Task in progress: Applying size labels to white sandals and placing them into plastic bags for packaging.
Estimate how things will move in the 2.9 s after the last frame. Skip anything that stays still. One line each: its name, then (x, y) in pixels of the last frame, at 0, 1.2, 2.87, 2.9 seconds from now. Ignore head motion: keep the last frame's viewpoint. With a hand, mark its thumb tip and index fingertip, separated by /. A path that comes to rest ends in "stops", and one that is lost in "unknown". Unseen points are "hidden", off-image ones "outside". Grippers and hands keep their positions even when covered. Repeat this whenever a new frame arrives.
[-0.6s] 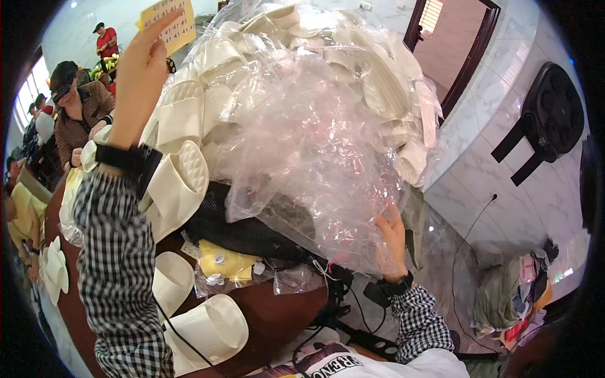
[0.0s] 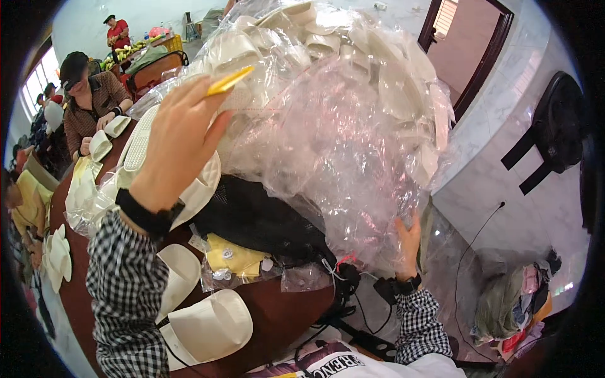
yellow size label sheet: (230, 80) (316, 189) (124, 283) (123, 284)
bunch of clear pinkish plastic bags: (345, 161) (330, 157) (279, 240) (279, 240)
left hand: (223, 120)/(229, 92) (295, 209)/(295, 200) (137, 304)/(126, 288) (140, 304)/(128, 289)
right hand: (396, 217)/(413, 202) (338, 218)/(332, 184) (322, 305)/(303, 287) (293, 325)/(274, 304)

